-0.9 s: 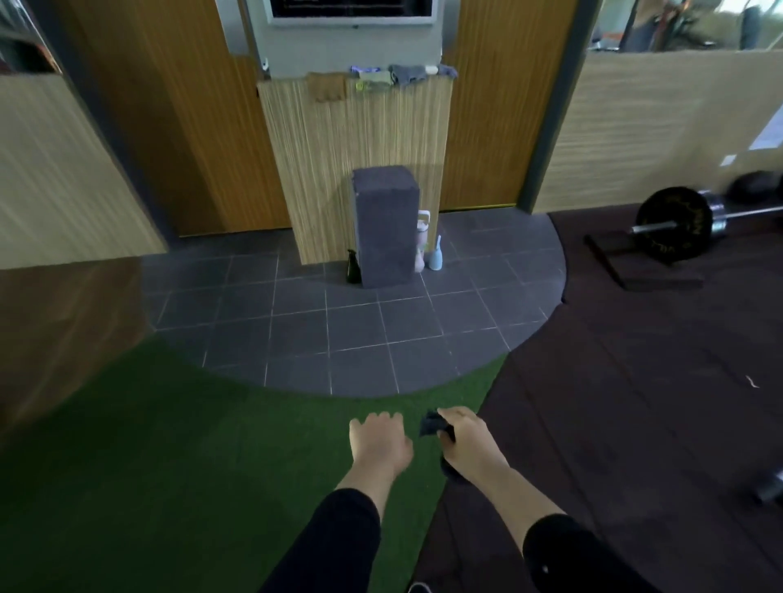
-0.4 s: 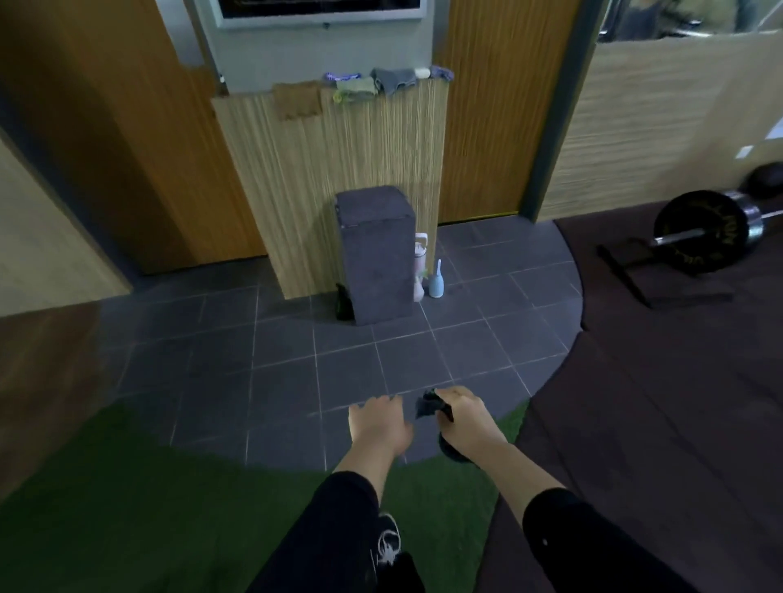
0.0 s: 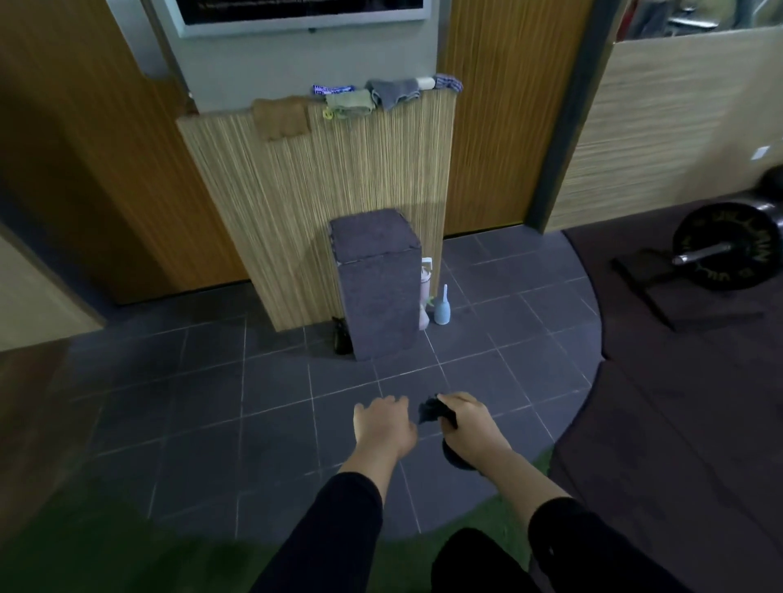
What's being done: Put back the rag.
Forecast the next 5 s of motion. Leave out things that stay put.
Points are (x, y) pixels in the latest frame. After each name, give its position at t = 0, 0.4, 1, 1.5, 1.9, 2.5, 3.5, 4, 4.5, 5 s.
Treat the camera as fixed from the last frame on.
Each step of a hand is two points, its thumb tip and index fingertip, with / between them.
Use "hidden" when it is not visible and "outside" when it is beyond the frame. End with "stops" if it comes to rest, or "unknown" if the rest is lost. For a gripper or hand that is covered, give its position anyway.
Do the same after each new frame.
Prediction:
dark navy rag: (440, 418) (424, 299) (404, 233) (373, 188) stops
left hand: (410, 418)/(404, 399) (401, 303)/(398, 302) (396, 233)/(393, 225) (362, 186)/(362, 189) (362, 180)/(363, 184) (359, 180)/(359, 182) (359, 179)/(363, 179) (357, 174)/(360, 173) (360, 181)/(361, 182) (348, 182)/(352, 180)
right hand: (447, 418)/(440, 397) (429, 297)/(423, 287) (404, 232)/(402, 230) (369, 195)/(373, 190) (380, 181)/(378, 182) (374, 176)/(373, 175) (376, 180)/(371, 176) (374, 181)/(373, 181) (374, 173)/(378, 175) (381, 183)/(379, 185)

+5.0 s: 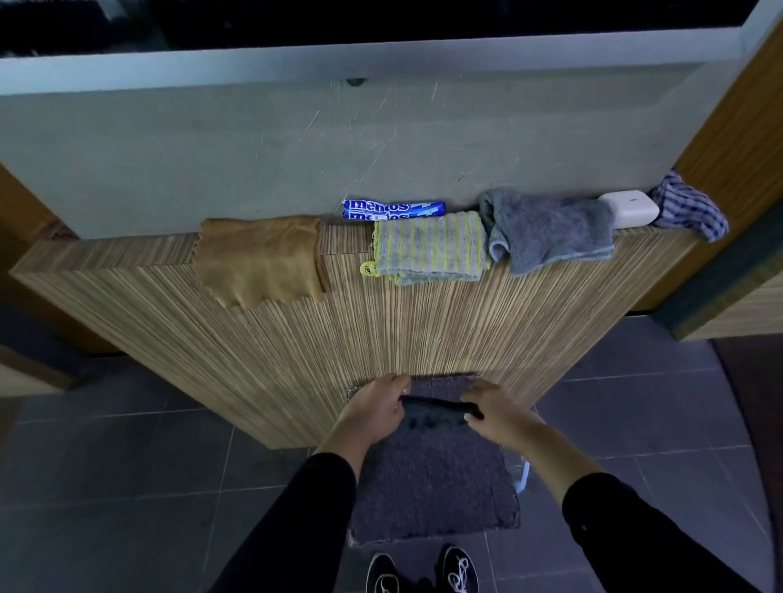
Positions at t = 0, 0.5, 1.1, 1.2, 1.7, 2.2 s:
dark navy rag: (436, 411) (438, 378) (429, 457) (430, 459) (426, 454) (425, 444)
left hand: (394, 400)/(405, 390) (399, 383)/(410, 374) (398, 460)/(398, 448) (400, 440)/(391, 424) (393, 428)/(387, 420) (416, 467)/(414, 429)
right hand: (465, 409)/(458, 397) (475, 385)/(462, 378) (455, 460)/(456, 467) (453, 438)/(456, 422) (441, 427)/(438, 415) (433, 459)/(436, 423)

